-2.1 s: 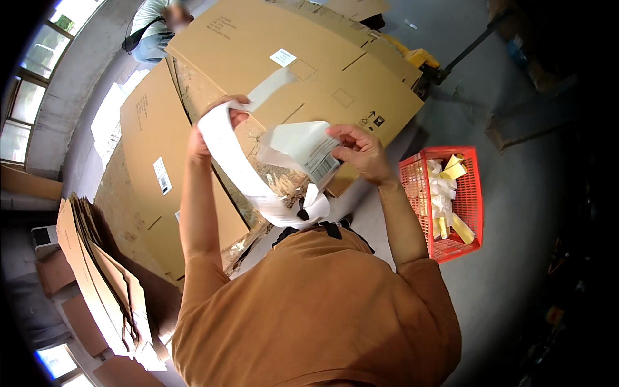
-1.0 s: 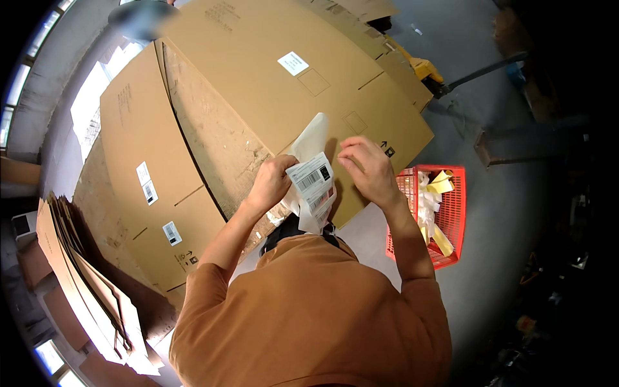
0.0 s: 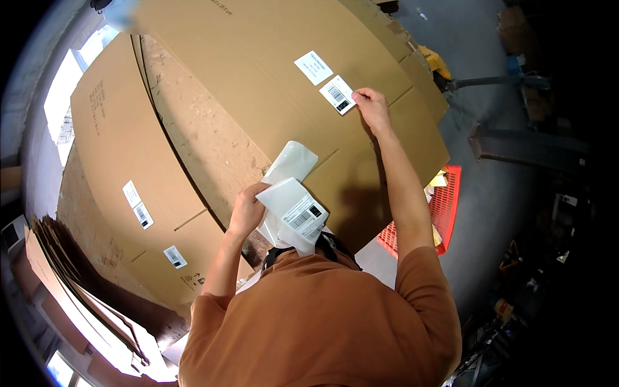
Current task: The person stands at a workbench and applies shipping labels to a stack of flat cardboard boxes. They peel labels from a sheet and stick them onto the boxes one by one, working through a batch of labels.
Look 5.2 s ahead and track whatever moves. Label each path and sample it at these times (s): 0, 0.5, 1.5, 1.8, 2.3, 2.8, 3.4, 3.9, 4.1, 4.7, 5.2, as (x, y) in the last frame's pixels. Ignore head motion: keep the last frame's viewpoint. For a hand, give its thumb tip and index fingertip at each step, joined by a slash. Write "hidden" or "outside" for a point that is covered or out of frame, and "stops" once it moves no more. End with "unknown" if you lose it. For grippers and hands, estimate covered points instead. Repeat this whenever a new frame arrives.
white label backing strip: (290, 198) (291, 194) (317, 221) (327, 228) (340, 234) (320, 210) (328, 208) (329, 202) (327, 203) (307, 245) (335, 256)
white barcode label: (339, 95) (339, 95) (347, 104) (347, 104) (347, 104) (347, 104) (347, 104) (347, 104) (347, 104) (347, 104) (345, 113)
white barcode label: (305, 216) (305, 213) (325, 215) (333, 222) (346, 239) (401, 165) (379, 143) (376, 146) (374, 142) (355, 140) (368, 144)
left hand: (268, 195)/(273, 189) (269, 193)/(273, 186) (304, 198)/(302, 197) (318, 212)/(313, 209) (318, 218)/(313, 211) (307, 203)/(312, 195) (335, 185)/(358, 153) (340, 170)/(361, 137) (339, 172)/(360, 139) (297, 244)/(288, 212) (334, 250)/(334, 234)
right hand: (354, 94)/(352, 96) (352, 94)/(355, 95) (349, 214)/(350, 175) (358, 234)/(382, 212) (371, 237)/(370, 229) (414, 167)/(413, 164) (390, 146)/(390, 145) (383, 149)/(396, 138) (374, 144)/(391, 126) (403, 149)/(414, 138) (432, 135)/(436, 134)

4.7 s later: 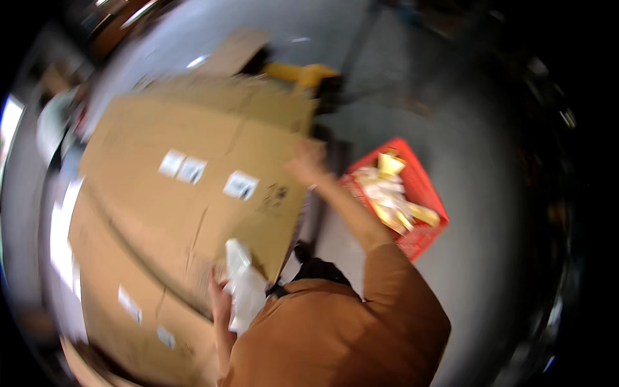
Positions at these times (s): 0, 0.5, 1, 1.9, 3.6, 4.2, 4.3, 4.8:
white label backing strip: (244, 285) (273, 287) (247, 311) outside (229, 281) (212, 252) stops
flat cardboard box: (189, 174) (183, 178) (168, 202) (140, 299) (128, 291) stops
white barcode label: (192, 170) (191, 174) (162, 201) (132, 305) stops
white barcode label: (241, 185) (248, 182) (225, 201) (163, 323) (163, 335) stops
white barcode label: hidden hidden hidden hidden (224, 273) (200, 247) (197, 242) (209, 164)
left hand: (231, 286)/(215, 263) (265, 282)/(262, 268) (238, 311)/(237, 301) outside (221, 273)/(214, 262) (205, 238)/(207, 234) (204, 236)/(205, 233) (199, 249)/(198, 246)
right hand: (289, 166)/(295, 151) (309, 136)/(318, 132) (297, 149)/(300, 147) (196, 302)/(198, 296) (230, 258)/(221, 249) (206, 232)/(205, 228) (204, 229)/(203, 226) (219, 160)/(220, 158)

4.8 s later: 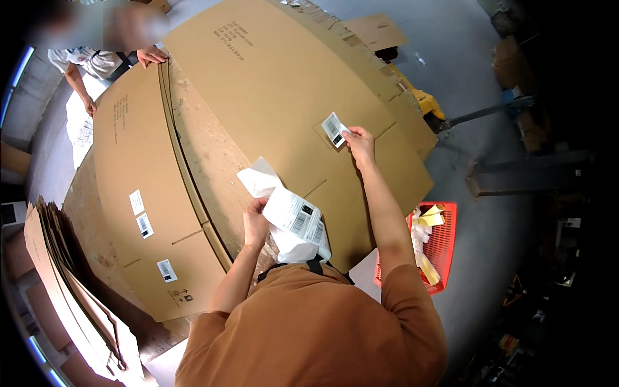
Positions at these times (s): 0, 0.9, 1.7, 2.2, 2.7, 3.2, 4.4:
white label backing strip: (288, 213) (291, 212) (286, 210) (307, 234) (302, 233) (296, 218) (286, 223)
white barcode label: (301, 218) (302, 218) (299, 213) (317, 231) (311, 231) (328, 219) (363, 176)
left hand: (275, 205)/(274, 201) (277, 206)/(273, 202) (274, 195)/(275, 192) (293, 216)/(291, 216) (292, 216)/(292, 216) (278, 210)/(275, 211) (268, 212)/(267, 207)
right hand: (343, 132)/(344, 130) (340, 138)/(342, 137) (315, 195)/(312, 175) (334, 223)/(330, 206) (322, 228)/(315, 213) (348, 205)/(347, 198) (371, 178)/(381, 169)

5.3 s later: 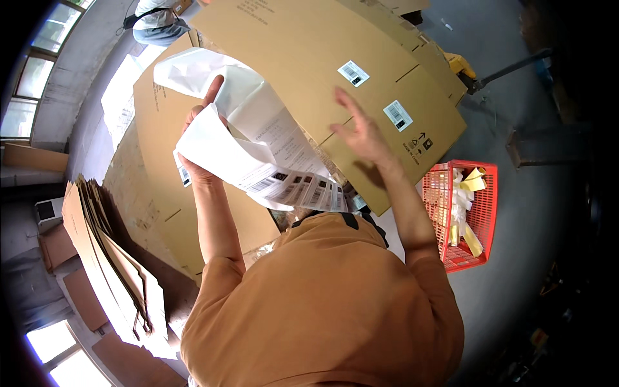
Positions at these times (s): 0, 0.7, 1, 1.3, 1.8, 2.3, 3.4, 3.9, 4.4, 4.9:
white label backing strip: (247, 145) (294, 151) (312, 145) (307, 134) (293, 148) (297, 156) (287, 152) (338, 217) (362, 236) (271, 326)
flat cardboard box: (329, 73) (329, 73) (329, 73) (329, 73) (329, 73) (329, 73) (329, 73) (330, 76) (331, 81) (214, 142)
white barcode label: (353, 74) (353, 74) (353, 74) (353, 74) (353, 74) (353, 74) (353, 74) (353, 72) (350, 73) (210, 113)
white barcode label: (398, 115) (398, 115) (398, 115) (398, 115) (398, 115) hidden hidden (397, 113) (394, 121) (252, 169)
white text label: hidden (313, 129) (328, 129) (334, 122) (347, 64) (337, 65) (338, 62) (329, 57) (327, 58) (194, 94)
left hand: (189, 125)/(208, 121) (259, 171)/(264, 161) (286, 155)/(293, 149) (295, 137)/(299, 127) (273, 164)/(280, 148) (280, 176)/(285, 161) (264, 179)/(270, 163) (345, 207)/(350, 204) (354, 223)/(357, 221) (240, 333)/(231, 321)
right hand: (331, 127)/(338, 91) (332, 116)/(324, 107) (341, 112)/(335, 105) (345, 110)/(341, 106) (361, 66)/(362, 66) (351, 64)/(353, 65) (352, 68)/(365, 54) (435, 104)/(444, 95) (437, 97)/(438, 98) (339, 122)/(345, 134)

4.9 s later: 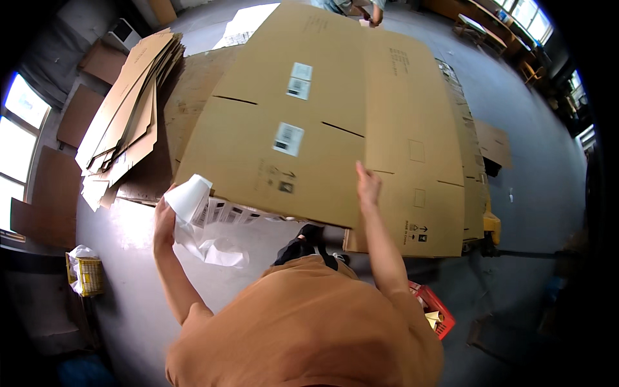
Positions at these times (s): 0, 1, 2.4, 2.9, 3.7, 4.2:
white label backing strip: (198, 218) (341, 174) (334, 164) (339, 165) (339, 155) (333, 180)
white barcode label: (298, 88) (263, 110) stops
white barcode label: (287, 138) (247, 148) stops
white text label: (302, 71) (271, 95) stops
white barcode label: hidden (351, 188) (419, 155) stops
left hand: (181, 199)/(184, 190) (343, 139)/(346, 142) (326, 134)/(329, 133) (329, 137)/(336, 134) (336, 125)/(339, 128) (337, 149)/(333, 155)
right hand: (359, 164)/(357, 176) (369, 190)/(368, 175) (426, 170)/(426, 172) (424, 171)/(424, 173) (362, 167)/(373, 153) (362, 183)/(362, 177)

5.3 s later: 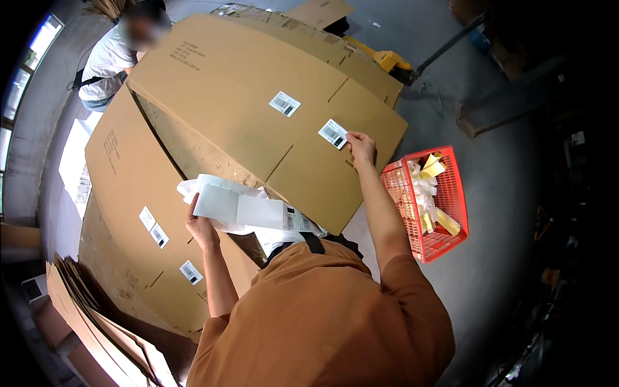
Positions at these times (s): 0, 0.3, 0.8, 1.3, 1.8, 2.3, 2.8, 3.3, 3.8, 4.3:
white label backing strip: (242, 208) (239, 204) (232, 198) (210, 215) (236, 209) (249, 208) (256, 192) (249, 187) (253, 197) (259, 206)
white text label: hidden hidden hidden (182, 177) (237, 182) (265, 178) (267, 173) (258, 174) (271, 91) (276, 96)
left hand: (205, 202)/(198, 194) (205, 200)/(199, 191) (202, 198)/(195, 186) (165, 223)/(165, 193) (210, 222)/(209, 197) (209, 234)/(225, 216) (234, 179)/(235, 168) (231, 178)/(232, 167) (229, 189)/(225, 190) (235, 201)/(236, 199)
right hand: (347, 134)/(348, 133) (347, 133)/(348, 132) (344, 138)/(357, 121) (318, 149)/(337, 132) (247, 176)/(234, 165) (269, 160)/(259, 156) (267, 154)/(261, 150) (250, 149)/(244, 144) (278, 90)/(279, 90) (283, 91)/(285, 91)

